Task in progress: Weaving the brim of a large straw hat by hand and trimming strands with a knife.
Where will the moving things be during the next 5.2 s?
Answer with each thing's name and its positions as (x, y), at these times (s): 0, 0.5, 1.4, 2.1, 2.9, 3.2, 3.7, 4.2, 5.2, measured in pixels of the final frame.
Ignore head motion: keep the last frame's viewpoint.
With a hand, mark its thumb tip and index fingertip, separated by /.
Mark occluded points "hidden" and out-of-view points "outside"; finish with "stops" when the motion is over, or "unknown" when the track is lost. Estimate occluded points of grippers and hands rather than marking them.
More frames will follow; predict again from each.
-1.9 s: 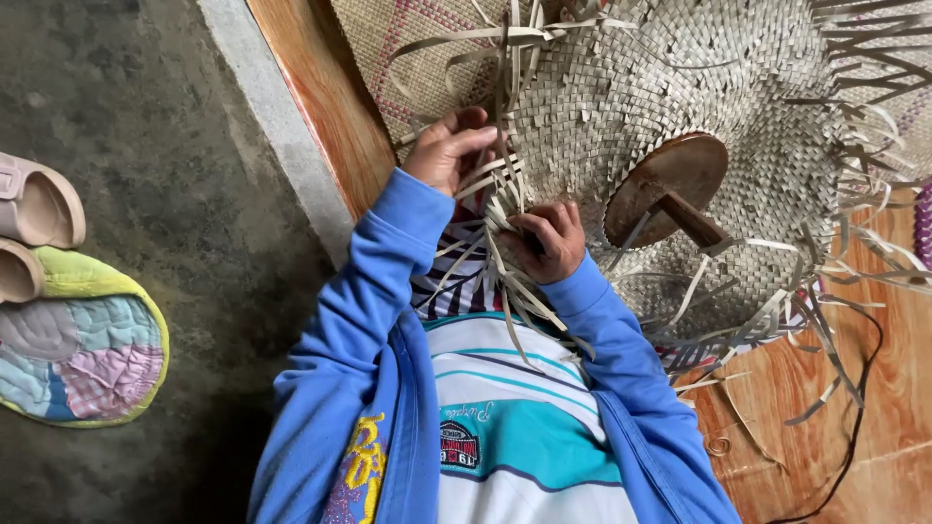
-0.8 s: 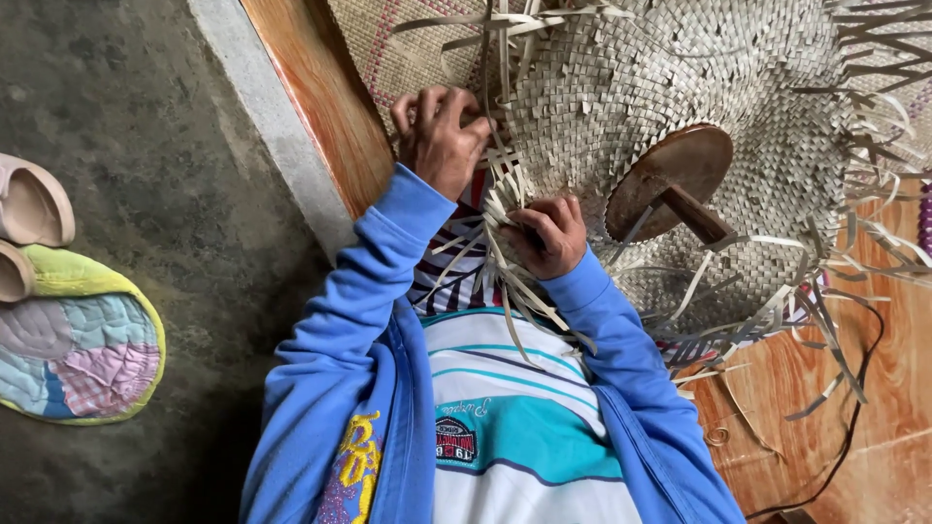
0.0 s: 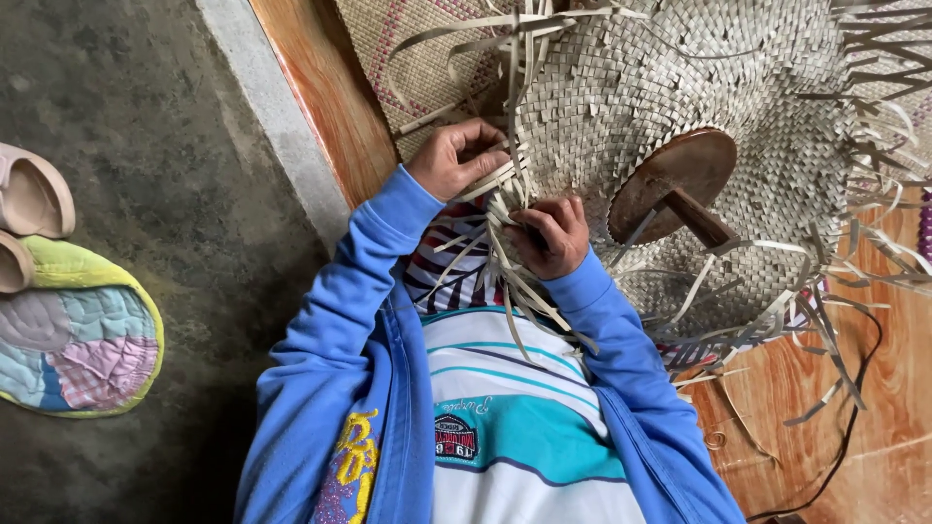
woven straw hat: (681, 153) (678, 151) (674, 152) (677, 154) (673, 152) (671, 161) (674, 169) (672, 154) (709, 156)
left hand: (508, 161)/(509, 148) (500, 142)/(490, 154) (503, 152)/(497, 142) (510, 149)/(502, 149) (381, 133)/(376, 128) (481, 117)/(485, 103) (516, 116)/(516, 97) (445, 49)/(449, 37) (503, 93)/(479, 101)
right hand: (504, 228)/(512, 214) (501, 228)/(510, 214) (502, 227)/(510, 214) (503, 229)/(510, 216) (502, 229)/(512, 214) (505, 236)/(514, 222) (510, 234)/(519, 227) (507, 230)/(517, 215) (530, 233)/(536, 213)

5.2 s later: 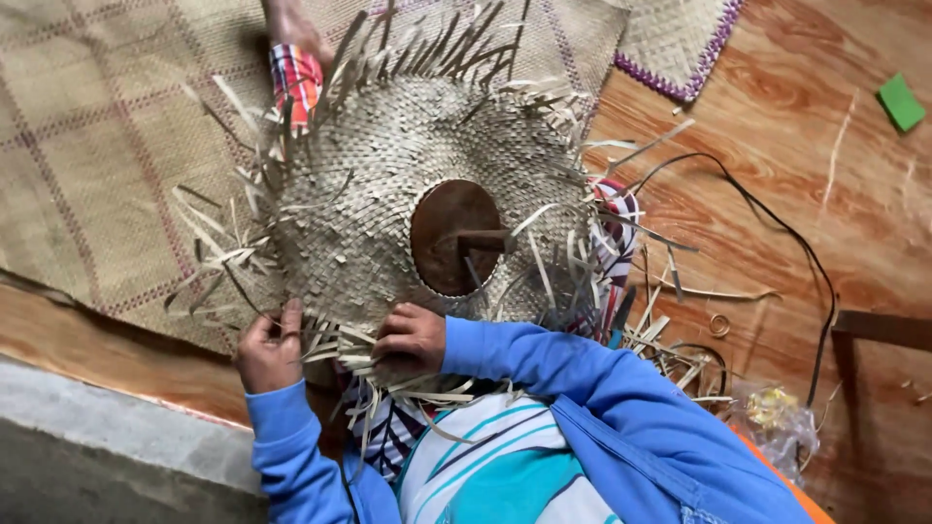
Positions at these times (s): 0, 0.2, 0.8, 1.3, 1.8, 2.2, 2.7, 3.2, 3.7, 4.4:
woven straw hat: (430, 211) (433, 211) (440, 216) (434, 217) (424, 231) (400, 248) (377, 282) (373, 264) (362, 285) (365, 285)
left hand: (296, 305)/(290, 321) (300, 305)/(298, 312) (280, 297)/(257, 277) (280, 311)/(263, 284) (282, 265)/(276, 254) (219, 299)/(203, 288) (194, 443)/(161, 432) outside outside outside
right hand: (376, 368)/(371, 351) (381, 368)/(372, 352) (379, 366)/(374, 351) (371, 367)/(370, 356) (358, 386)/(358, 375) (374, 373)/(363, 365) (388, 383)/(374, 354) (387, 439)/(376, 442) (396, 431)/(387, 433) (432, 356)/(417, 353)

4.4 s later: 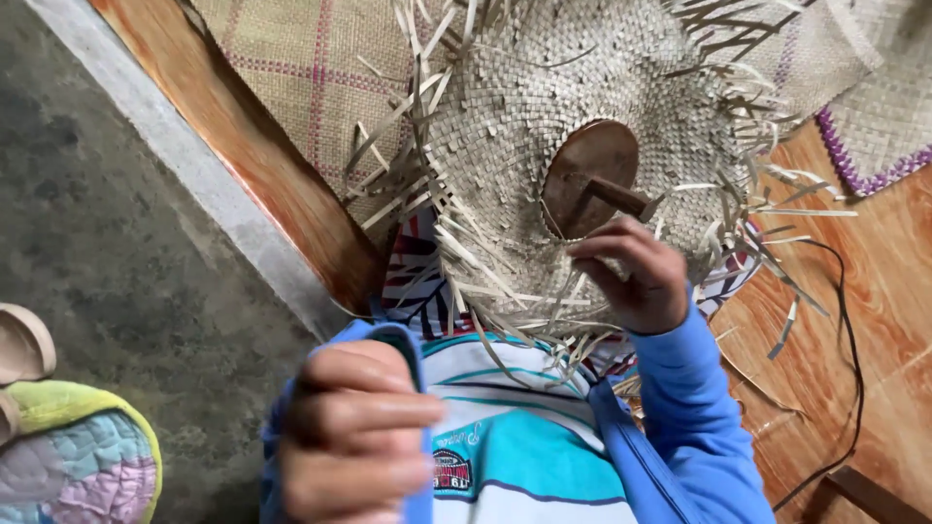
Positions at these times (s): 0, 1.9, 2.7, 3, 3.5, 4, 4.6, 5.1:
woven straw hat: (585, 157) (585, 157) (569, 181) (582, 176) (572, 169) (576, 173) (611, 168) (611, 168)
long thin straw strand: hidden hidden hidden hidden hidden hidden (384, 162) (415, 168)
left hand: (398, 491)/(414, 484) (185, 523)/outside (457, 235)/(444, 230) (440, 222)/(448, 223) (454, 221)/(441, 225) (431, 198)/(441, 206) (412, 251)/(411, 241) (417, 145)/(420, 140)
right hand: (577, 265)/(574, 253) (665, 485)/(658, 514) (445, 321)/(443, 299) (439, 307)/(434, 292) (448, 316)/(444, 291) (440, 300)/(434, 272) (571, 250)/(573, 237) (575, 272)/(568, 270)

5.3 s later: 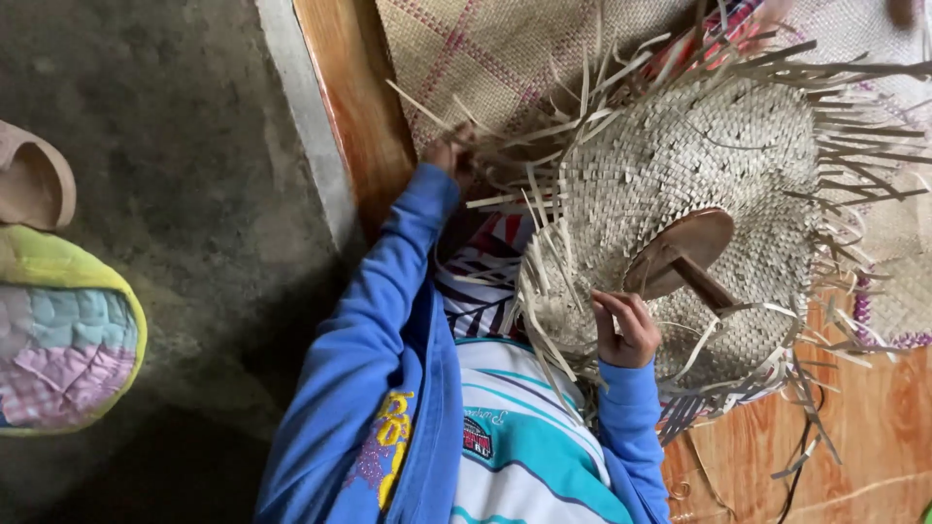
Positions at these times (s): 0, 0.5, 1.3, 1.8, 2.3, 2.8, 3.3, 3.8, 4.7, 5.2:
woven straw hat: (674, 226) (674, 226) (674, 226) (678, 243) (689, 233) (683, 232) (683, 230) (683, 235) (667, 189) (669, 209)
long thin straw strand: (473, 137) (438, 88) outside outside hidden hidden hidden hidden hidden hidden
left hand: (485, 114)/(461, 131) (365, 73)/(353, 57) outside outside (682, 101)/(662, 28) (681, 69)/(695, 66) (700, 89)/(704, 77) (727, 96)/(707, 97) outside outside
right hand: (598, 298)/(593, 295) (583, 297)/(581, 287) (623, 191)/(624, 184) (679, 20)/(664, 16) (750, 24)/outside (721, 58)/(742, 29) (769, 37)/(749, 27) (838, 47)/(799, 55) (718, 193)/(724, 193) outside/(764, 522)

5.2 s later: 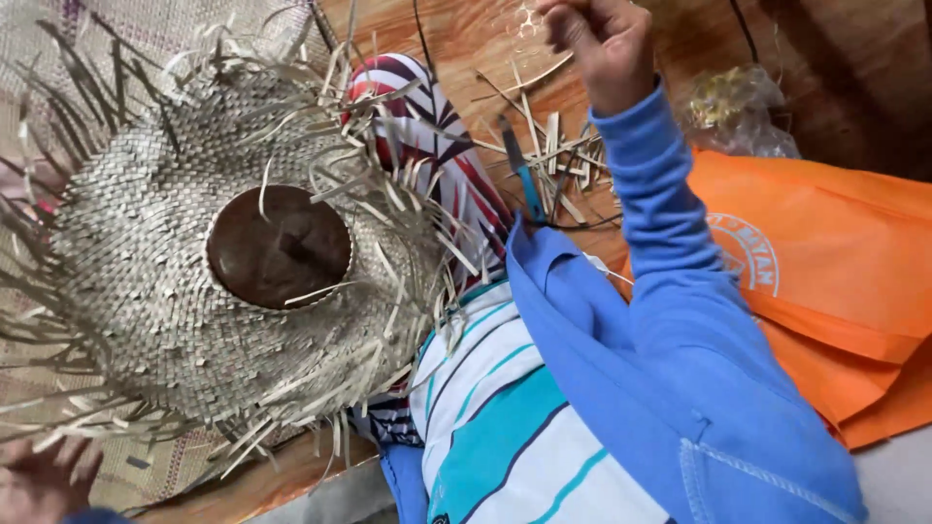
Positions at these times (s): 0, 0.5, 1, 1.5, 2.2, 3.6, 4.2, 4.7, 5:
flat straw strip: (533, 82) (578, 72) (428, 326) (408, 369) (374, 346) (346, 315) (357, 317) (223, 453) outside
left hand: (16, 434)/(9, 436) (234, 466)/(223, 428) (438, 324)/(427, 313) (404, 363)/(418, 373) (349, 330)/(369, 345) (382, 313)/(378, 312) (248, 354)/(275, 364) outside outside
right hand: (541, 32)/(534, 22) (488, 102)/(492, 98) (445, 312)/(443, 306) (519, 111)/(526, 116) (523, 137)/(521, 149) (421, 308)/(418, 319) (441, 293)/(447, 311) (479, 128)/(479, 141) (525, 103)/(533, 98)

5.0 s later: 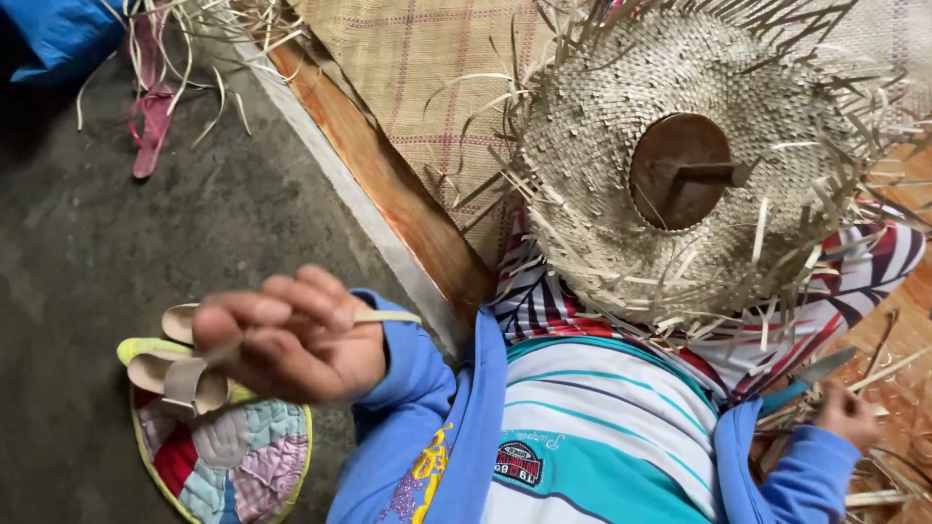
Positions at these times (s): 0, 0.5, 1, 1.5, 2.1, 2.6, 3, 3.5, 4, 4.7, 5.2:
teal-handled knife: (804, 381) (791, 356) (859, 375) (673, 308) (676, 307) (686, 297) (694, 303) (699, 306) outside outside (687, 312)
flat straw strip: (342, 317) (582, 289) (360, 296) (601, 307) (528, 309) (543, 309) (635, 329) (630, 323) (627, 312) (533, 294) (527, 294)
left hand: (263, 330)/(274, 324) (569, 297)/(586, 281) (494, 343)/(503, 332) (620, 314)/(624, 304) (622, 327)/(620, 317) (631, 338)/(628, 296) (634, 331)/(641, 325) (627, 333)/(637, 334) (614, 311)/(626, 304) (619, 318)/(623, 312) (616, 318)/(615, 315)
right hand: (829, 377)/(837, 385) (771, 366)/(810, 373) (924, 388)/(907, 377) (647, 349)/(643, 338) (648, 340)/(640, 340) (648, 341)/(652, 331) (638, 342)/(647, 334) (656, 330)/(646, 350) (837, 392)/(862, 405) (846, 372)/(879, 387) (655, 345)/(646, 339)

